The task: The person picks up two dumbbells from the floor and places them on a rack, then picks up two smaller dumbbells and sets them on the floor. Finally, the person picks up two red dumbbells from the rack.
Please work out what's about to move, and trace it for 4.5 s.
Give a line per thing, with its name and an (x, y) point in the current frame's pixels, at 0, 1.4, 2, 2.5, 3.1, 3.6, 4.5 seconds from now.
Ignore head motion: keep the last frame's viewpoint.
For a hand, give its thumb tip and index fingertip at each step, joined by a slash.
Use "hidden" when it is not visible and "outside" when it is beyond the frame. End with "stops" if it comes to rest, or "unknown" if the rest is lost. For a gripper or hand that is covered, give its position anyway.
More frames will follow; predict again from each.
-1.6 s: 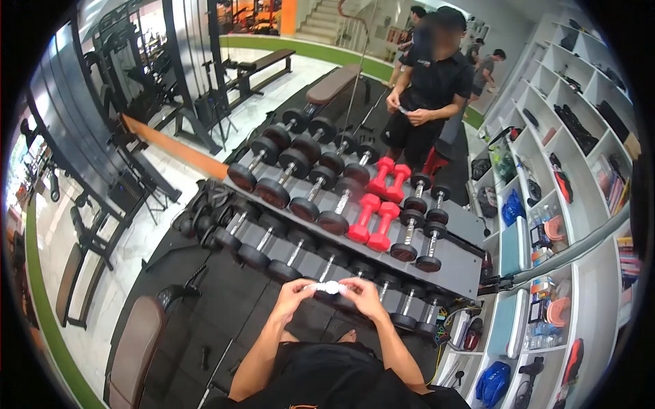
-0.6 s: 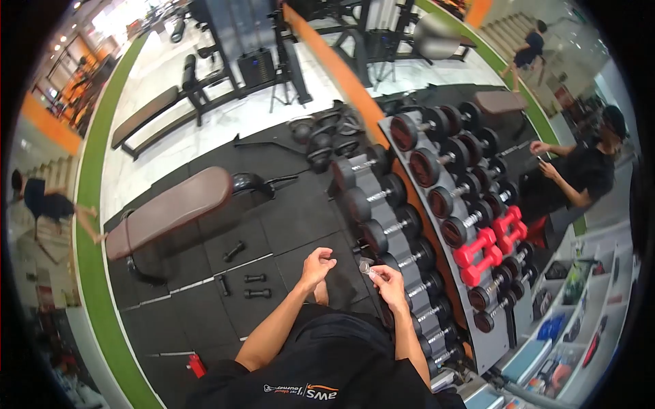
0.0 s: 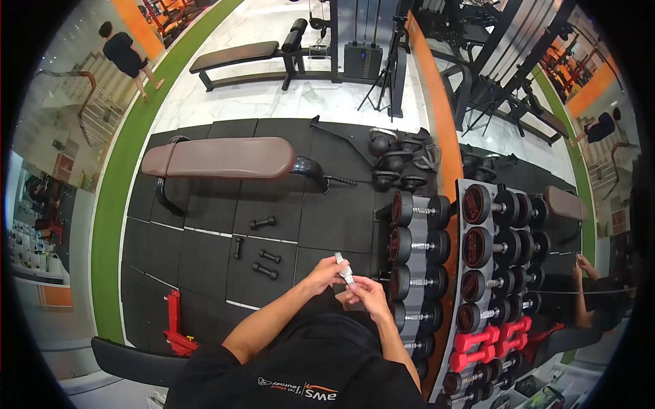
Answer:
silver wristwatch: (345, 270) (280, 158) (275, 155) (276, 156) (276, 158) (276, 158) hidden
left hand: (347, 261)/(348, 264) (279, 163)/(279, 156) (277, 157)/(274, 154) (274, 159)/(273, 155) (296, 186)/(296, 184) (347, 273)/(368, 261) (415, 384)/(427, 370)
right hand: (352, 286)/(349, 278) (342, 227)/(348, 225) (334, 224)/(339, 221) (330, 227)/(335, 225) (333, 236)/(341, 231) (335, 331)/(347, 331) outside

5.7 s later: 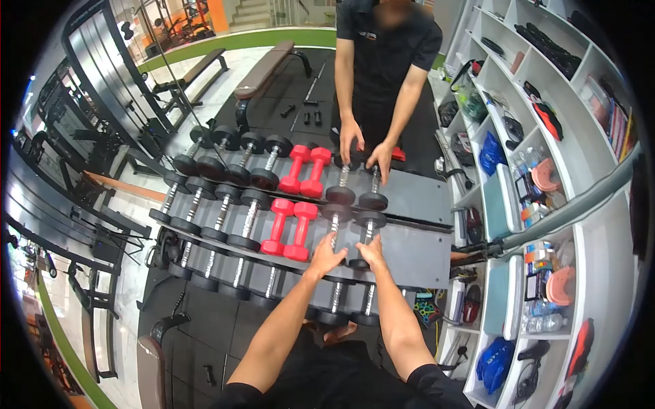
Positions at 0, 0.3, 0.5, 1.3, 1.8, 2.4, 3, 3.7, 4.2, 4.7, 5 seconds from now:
black dumbbell with chrome handle: (333, 237) (333, 237) (334, 234) (335, 235) (329, 256) (289, 324) (257, 392) outside outside outside outside
black dumbbell with chrome handle: (366, 239) (366, 239) (367, 238) (369, 240) (369, 240) (364, 268) (315, 333) (213, 398) (195, 407) (172, 397) (172, 397)
left hand: (345, 250)/(333, 231) (347, 244)/(333, 229) (345, 239)/(329, 231) (345, 230)/(339, 235) (340, 251)/(333, 256) (302, 318)/(296, 327) (260, 384)/(262, 392) outside outside outside outside
right hand: (356, 244)/(378, 234) (358, 239)/(373, 238) (361, 236)/(366, 239) (364, 236)/(363, 242) (366, 237)/(365, 242) (355, 267)/(359, 269) (304, 336)/(307, 335) (215, 401)/(209, 397) outside/(198, 408) (176, 398)/(175, 397) (177, 399)/(175, 397)

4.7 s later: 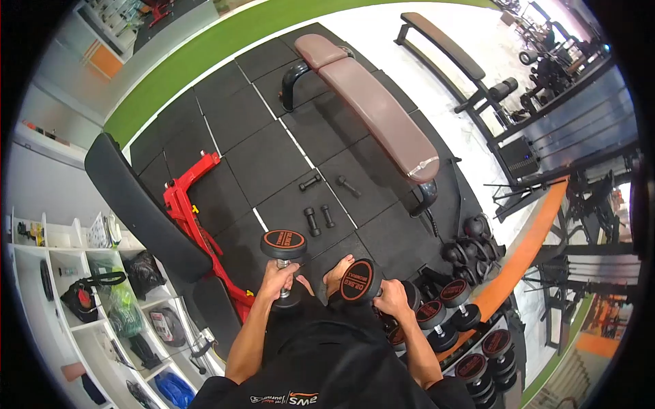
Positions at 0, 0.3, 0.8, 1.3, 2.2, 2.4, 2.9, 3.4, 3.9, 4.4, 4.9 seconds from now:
black dumbbell with chrome handle: (285, 270) (276, 262) (251, 230) (259, 215) (284, 212) stops
black dumbbell with chrome handle: (379, 290) (377, 273) (355, 248) (360, 228) (358, 221) stops
left hand: (297, 266)/(291, 271) (289, 254)/(282, 260) (260, 225)/(255, 230) (264, 211)/(262, 214) (289, 209)/(287, 210) (290, 208)/(286, 209) (292, 208)/(280, 198) (302, 195)/(288, 180) (309, 216)/(308, 189) (314, 266)/(328, 240) (341, 322)/(366, 302)
right hand: (374, 296)/(375, 288) (370, 279)/(373, 272) (349, 251)/(355, 246) (352, 229)/(358, 230) (354, 222)/(356, 219) (356, 224)/(359, 219) (352, 227)/(361, 212) (355, 224)/(372, 206) (360, 267)/(390, 259) (334, 329)/(365, 338) (324, 400)/outside

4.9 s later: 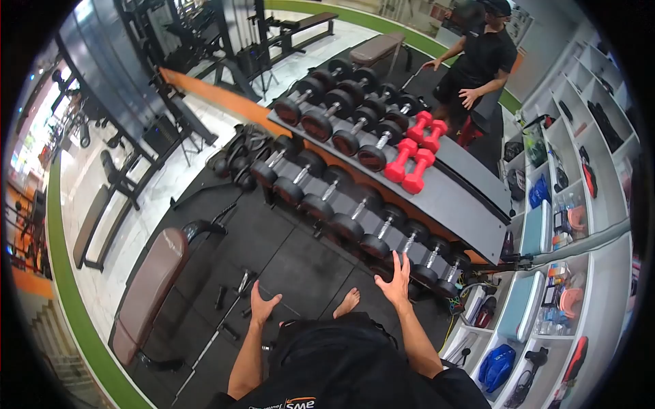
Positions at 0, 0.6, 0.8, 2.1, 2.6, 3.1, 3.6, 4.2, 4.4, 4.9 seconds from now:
left hand: (280, 297)/(257, 280) (365, 263)/(348, 235) (366, 250)/(350, 221) (410, 178)/(415, 155) (404, 177)/(405, 157) (403, 178)/(402, 153) (409, 162)/(398, 160) (409, 160)/(406, 161) stops
right hand: (377, 278)/(395, 251) (415, 262)/(439, 243) (416, 259)/(441, 243) (422, 170)/(436, 164) (409, 170)/(425, 168) (409, 167)/(424, 172) (414, 165)/(424, 170) (414, 166)/(424, 170) (413, 164)/(418, 169) (418, 166)/(418, 169)

